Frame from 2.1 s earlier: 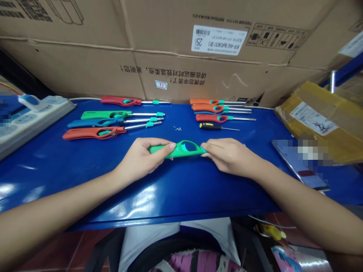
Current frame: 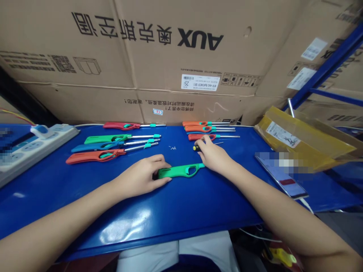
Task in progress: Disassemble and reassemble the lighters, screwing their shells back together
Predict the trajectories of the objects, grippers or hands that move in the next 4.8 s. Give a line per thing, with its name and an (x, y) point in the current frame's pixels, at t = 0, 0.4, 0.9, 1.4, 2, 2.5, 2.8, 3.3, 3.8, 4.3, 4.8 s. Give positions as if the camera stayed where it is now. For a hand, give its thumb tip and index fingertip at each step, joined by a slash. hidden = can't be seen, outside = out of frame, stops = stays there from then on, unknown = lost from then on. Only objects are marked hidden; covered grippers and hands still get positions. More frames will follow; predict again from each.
green utility lighter: (183, 171) (182, 172) (187, 171) (186, 172) (194, 173) (193, 174) (193, 174) (193, 174) (192, 173) (194, 174) (198, 178)
black and yellow screwdriver: (199, 147) (193, 150) (200, 136) (191, 143) (208, 140) (200, 144) (199, 146) (198, 149) (193, 158) (201, 153) (198, 160)
small silver screw: hidden hidden hidden hidden (179, 166) (173, 167) (173, 168) (174, 171) (174, 174) (180, 174) (181, 181)
left hand: (170, 178)/(173, 171) (172, 179)/(173, 171) (173, 179)/(177, 169) (173, 182)/(178, 173) (179, 183)/(181, 173) (176, 171)/(178, 170) (177, 172)/(177, 173) (176, 176)/(176, 177) (173, 178)/(175, 180) (180, 191)/(183, 169) (184, 192)/(188, 178)
right hand: (200, 152)/(197, 147) (193, 154)/(189, 147) (199, 138)/(197, 137) (192, 143)/(191, 140) (222, 122)/(215, 128) (213, 127)/(208, 134) (212, 129)/(207, 135) (212, 133)/(207, 137) (202, 153)/(198, 150) (210, 139)/(206, 139) (208, 144)/(203, 144)

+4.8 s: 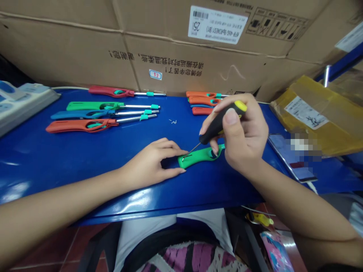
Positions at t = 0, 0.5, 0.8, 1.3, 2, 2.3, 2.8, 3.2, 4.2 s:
black and yellow screwdriver: (211, 132) (206, 136) (204, 139) (201, 137) (202, 133) (202, 138) (203, 138) (204, 138) (203, 144)
left hand: (184, 169)/(190, 156) (185, 170)/(190, 156) (185, 170)/(190, 156) (185, 171)/(189, 157) (185, 171)/(190, 156) (185, 171)/(189, 155) (185, 171)/(190, 155) (187, 178)/(192, 160) (185, 175)/(193, 161)
right hand: (229, 109)/(218, 112) (220, 119)/(209, 121) (215, 123)/(207, 123) (204, 125)/(201, 121) (208, 126)/(196, 106) (208, 129)/(197, 109) (218, 127)/(199, 108) (218, 126)/(200, 104) (201, 143)/(200, 131)

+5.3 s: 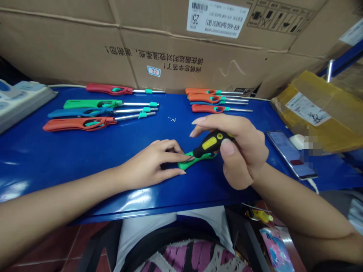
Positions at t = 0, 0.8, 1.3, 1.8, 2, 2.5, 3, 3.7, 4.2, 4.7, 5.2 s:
green utility lighter: (199, 158) (199, 156) (199, 157) (192, 159) (198, 157) (195, 159) (198, 157) (196, 159) (192, 159) stops
black and yellow screwdriver: (206, 145) (203, 139) (201, 144) (203, 151) (196, 143) (197, 146) (194, 144) (193, 146) (197, 151) (196, 148) (192, 154)
left hand: (185, 172)/(191, 164) (184, 173)/(193, 162) (184, 172)/(191, 164) (184, 173)/(192, 164) (185, 173)/(191, 163) (185, 174)/(191, 163) (184, 173)/(192, 161) (183, 171)/(191, 160) (183, 171)/(190, 159) (183, 170)/(191, 158) (182, 169)/(192, 155)
right hand: (220, 143)/(195, 127) (216, 134)/(190, 110) (207, 147)/(191, 123) (197, 156)/(188, 135) (212, 141)/(183, 114) (194, 150)/(185, 131) (206, 138)/(187, 123) (196, 151)/(189, 134) (190, 155)/(188, 141) (193, 155)/(188, 135) (186, 166)/(176, 144)

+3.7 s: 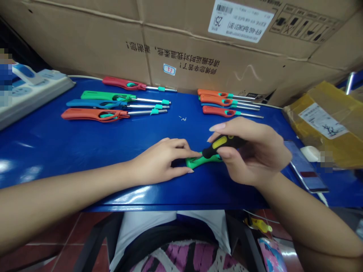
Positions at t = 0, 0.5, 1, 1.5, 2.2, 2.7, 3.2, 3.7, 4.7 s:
green utility lighter: (205, 159) (201, 160) (202, 160) (200, 161) (203, 160) (206, 159) (202, 153) (196, 132) hidden
black and yellow screwdriver: (216, 146) (221, 151) (222, 148) hidden (218, 150) (220, 143) (228, 109) (254, 94) (258, 99)
left hand: (192, 171)/(201, 161) (192, 170)/(200, 160) (192, 169)/(200, 158) (191, 168)/(201, 156) (191, 168)/(198, 158) (190, 168)/(197, 159) (188, 166)/(192, 149) (184, 138)/(188, 129) unknown
right hand: (215, 152)/(216, 134) (211, 155)/(212, 140) (213, 155)/(212, 135) (205, 165)/(207, 142) (214, 157)/(206, 143) (217, 148)/(220, 127) (227, 101)/(237, 102) (221, 107)/(234, 111) (219, 108)/(227, 114)

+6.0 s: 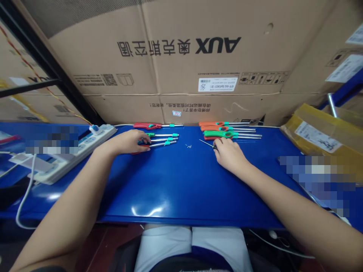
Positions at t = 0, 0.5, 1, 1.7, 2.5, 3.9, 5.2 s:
orange lighter body shell: (132, 150) (167, 159) (182, 166) (189, 174) (189, 174) (193, 172) (192, 172)
orange lighter cover shell: hidden hidden hidden (189, 160) (189, 161) (197, 191) (197, 191)
clear lighter gas tank: hidden hidden hidden (184, 172) (184, 172) (186, 170) (182, 161)
teal lighter trigger: hidden hidden (187, 166) (201, 172) stops
metal lighter nozzle with wires: (160, 144) (188, 163) (211, 171) (216, 167) (225, 166) (231, 165) (233, 165)
left hand: (149, 149)/(149, 146) (178, 164)/(177, 164) (178, 172)/(180, 163) (187, 162)/(192, 160) (186, 158)/(190, 158) (191, 171)/(188, 169) (185, 163)/(182, 162)
right hand: (216, 150)/(214, 147) (199, 166)/(198, 162) (200, 177)/(198, 165) (205, 163)/(210, 168) (201, 165)/(201, 164) (198, 171)/(197, 169) (202, 165)/(206, 167)

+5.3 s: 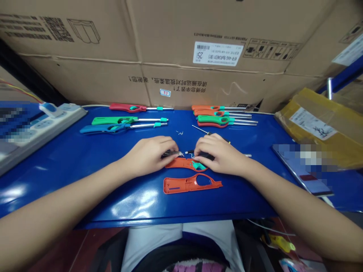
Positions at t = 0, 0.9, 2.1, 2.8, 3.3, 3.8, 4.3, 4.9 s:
orange lighter body shell: (185, 163) (185, 163) (183, 152) (182, 153) (183, 149) stops
orange lighter cover shell: (191, 184) (191, 184) (191, 184) (191, 184) (190, 184) (185, 171) (182, 166) (183, 169)
clear lighter gas tank: (172, 153) (170, 151) (168, 143) stops
teal lighter trigger: (199, 166) (199, 166) (195, 151) (199, 146) (201, 155) stops
metal lighter nozzle with wires: (231, 156) (213, 154) (216, 157) (218, 153) (217, 153) (218, 150) (216, 164) (215, 164)
left hand: (176, 154)/(175, 153) (174, 152)/(182, 150) (177, 158)/(176, 153) (176, 158)/(179, 153) (182, 190)/(177, 174) (175, 178)/(168, 172) (172, 173)/(175, 166) (174, 175)/(178, 170)
right hand: (196, 157)/(198, 158) (205, 152)/(207, 155) (206, 159)/(208, 159) (200, 148)/(201, 148) (212, 156)/(210, 153) (213, 154)/(214, 152) (211, 167)/(214, 167) (212, 167)/(216, 168)

